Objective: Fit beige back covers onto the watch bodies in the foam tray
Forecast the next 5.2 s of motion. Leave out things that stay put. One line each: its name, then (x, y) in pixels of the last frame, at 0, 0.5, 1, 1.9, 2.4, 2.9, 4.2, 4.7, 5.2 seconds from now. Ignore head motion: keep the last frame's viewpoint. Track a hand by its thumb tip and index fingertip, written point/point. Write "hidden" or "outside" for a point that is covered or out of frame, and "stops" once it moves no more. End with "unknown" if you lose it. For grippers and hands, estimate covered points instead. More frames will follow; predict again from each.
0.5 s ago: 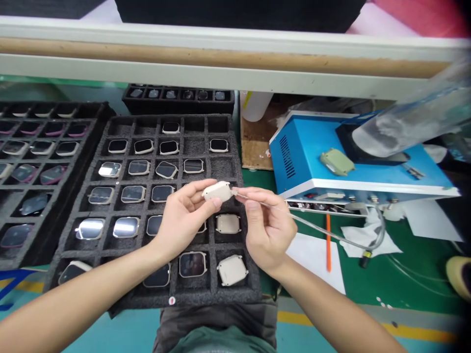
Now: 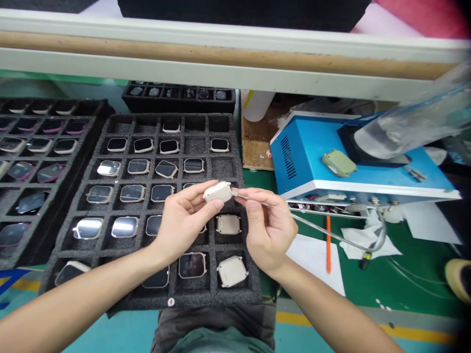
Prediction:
clear air hose with metal nozzle: (292, 216) (291, 215) (290, 214) (300, 214) (301, 213) (301, 214) (312, 214) (296, 219) (293, 213)
beige smartwatch body: (218, 192) (218, 192) (218, 193) (221, 188) (221, 188) (220, 188) (228, 201) stops
beige smartwatch body: (219, 144) (219, 144) (219, 144) (219, 144) (219, 144) (219, 144) (219, 154) (215, 188) (220, 192)
left hand: (228, 203)/(221, 182) (229, 202)/(222, 181) (229, 204)/(223, 181) (230, 200)/(219, 178) (229, 198)/(218, 177) (227, 199)/(218, 178) (226, 156)/(228, 153) (227, 196)/(216, 184) (230, 203)/(219, 187)
right hand: (251, 203)/(246, 199) (250, 203)/(244, 200) (250, 203)/(244, 201) (249, 198)/(241, 195) (248, 198)/(241, 194) (249, 198)/(241, 194) (268, 195)/(261, 191) (253, 206)/(248, 200) (252, 203)/(248, 198)

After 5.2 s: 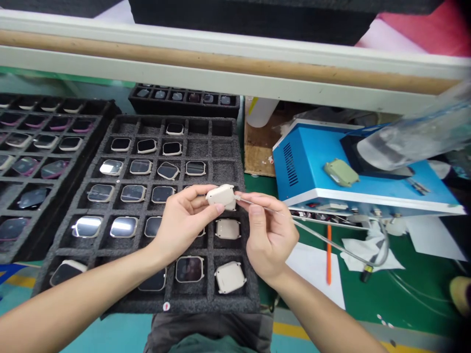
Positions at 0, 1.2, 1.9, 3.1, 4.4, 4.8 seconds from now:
clear air hose with metal nozzle: (294, 221) (294, 221) (293, 221) (302, 220) stops
beige smartwatch body: (221, 195) (220, 196) (220, 197) (224, 191) (225, 190) (222, 184)
left hand: (231, 207)/(221, 190) (229, 208)/(221, 190) (232, 210)/(225, 190) (233, 205)/(221, 184) (232, 205)/(221, 185) (227, 184)/(220, 168)
right hand: (253, 208)/(249, 203) (252, 208)/(248, 203) (252, 208)/(247, 203) (254, 201)/(246, 198) (254, 201)/(246, 197) (260, 200)/(252, 197)

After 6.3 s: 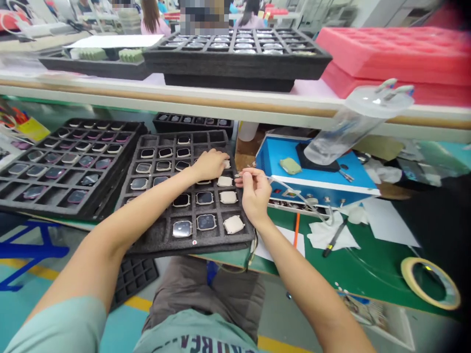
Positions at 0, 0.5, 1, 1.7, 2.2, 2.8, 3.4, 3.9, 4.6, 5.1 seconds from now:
clear air hose with metal nozzle: (272, 183) (276, 190) (271, 189) (263, 188) (263, 188) (263, 188) (268, 188) stops
beige smartwatch body: (206, 222) (208, 221) (219, 174) (217, 173) (217, 174) (217, 174) (222, 174) stops
left hand: (229, 166)/(230, 159) (207, 223)/(215, 223) (226, 183)/(220, 174) (224, 178)/(223, 173) stops
right hand: (247, 173)/(242, 173) (251, 178)/(247, 176) (241, 183)/(237, 178) (240, 184)/(237, 180) (239, 184)/(236, 180) (239, 185)/(236, 181) (239, 181)/(234, 177) stops

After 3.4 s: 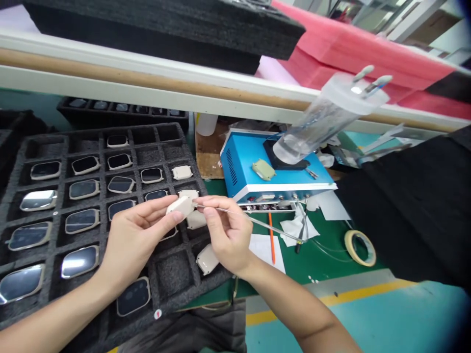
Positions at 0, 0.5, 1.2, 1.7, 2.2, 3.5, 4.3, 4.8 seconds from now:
clear air hose with metal nozzle: (249, 219) (251, 219) (252, 220) (252, 220) (249, 218) (259, 229) (242, 224) (243, 224)
beige smartwatch body: (180, 207) (180, 207) (179, 207) (180, 207) (178, 207) (174, 156) stops
beige smartwatch body: (168, 232) (168, 232) (168, 232) (168, 232) (168, 232) (182, 212) (176, 208) (176, 208)
right hand: (208, 211)/(201, 207) (207, 210)/(200, 206) (207, 208)/(200, 205) (207, 209)/(200, 205) (207, 209)/(199, 206) (215, 214)/(210, 209) (209, 216)/(204, 214) (210, 216)/(205, 215)

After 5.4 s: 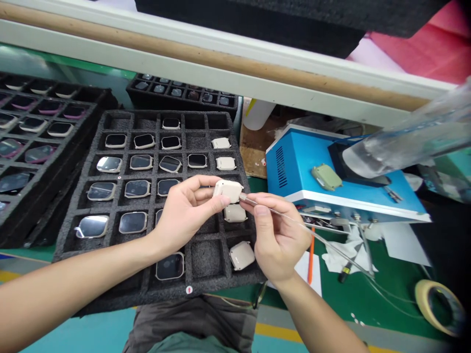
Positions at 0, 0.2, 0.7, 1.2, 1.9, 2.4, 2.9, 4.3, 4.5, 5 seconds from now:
clear air hose with metal nozzle: (302, 226) (301, 226) (310, 225) (312, 226) (312, 226) (314, 227) (307, 230) (327, 240) (317, 233) (308, 232)
beige smartwatch body: (228, 191) (227, 191) (231, 186) (231, 186) (229, 186) (230, 186) (218, 115) (217, 121) stops
beige smartwatch body: hidden hidden hidden hidden hidden hidden (61, 296) (223, 211) (241, 197) (239, 195)
left hand: (237, 199)/(224, 185) (238, 200)/(225, 185) (236, 196)/(222, 180) (237, 196)/(222, 179) (235, 195)/(221, 179) (235, 196)/(220, 180) (217, 123)/(219, 117) (217, 187)/(221, 192) (244, 195)/(237, 180) (246, 208)/(245, 186)
right hand: (259, 208)/(253, 204) (258, 208)/(253, 204) (260, 203)/(253, 198) (260, 201)/(253, 196) (258, 201)/(251, 196) (258, 201)/(252, 196) (255, 207)/(248, 202) (277, 213)/(268, 207) (271, 209)/(261, 203) (260, 209)/(256, 202)

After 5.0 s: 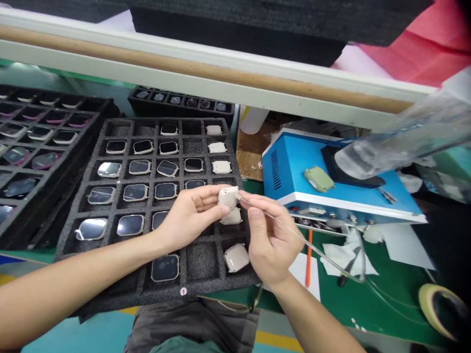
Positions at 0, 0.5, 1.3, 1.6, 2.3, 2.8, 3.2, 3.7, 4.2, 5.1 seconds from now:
clear air hose with metal nozzle: (296, 232) (293, 232) (291, 232) (296, 232) (302, 233) (302, 233) (303, 233) (303, 233) (303, 233) (311, 236)
beige smartwatch body: (229, 197) (226, 198) (226, 199) (229, 194) (236, 193) (236, 193) (236, 192) (236, 193) (235, 193) (204, 265)
left hand: (238, 210)/(238, 189) (235, 211)/(236, 190) (236, 213)/(237, 190) (236, 210)/(236, 188) (239, 207)/(234, 185) (239, 207)/(234, 185) (240, 207)/(235, 185) (241, 208)/(235, 185) (239, 207)/(234, 185) (199, 194)/(200, 195)

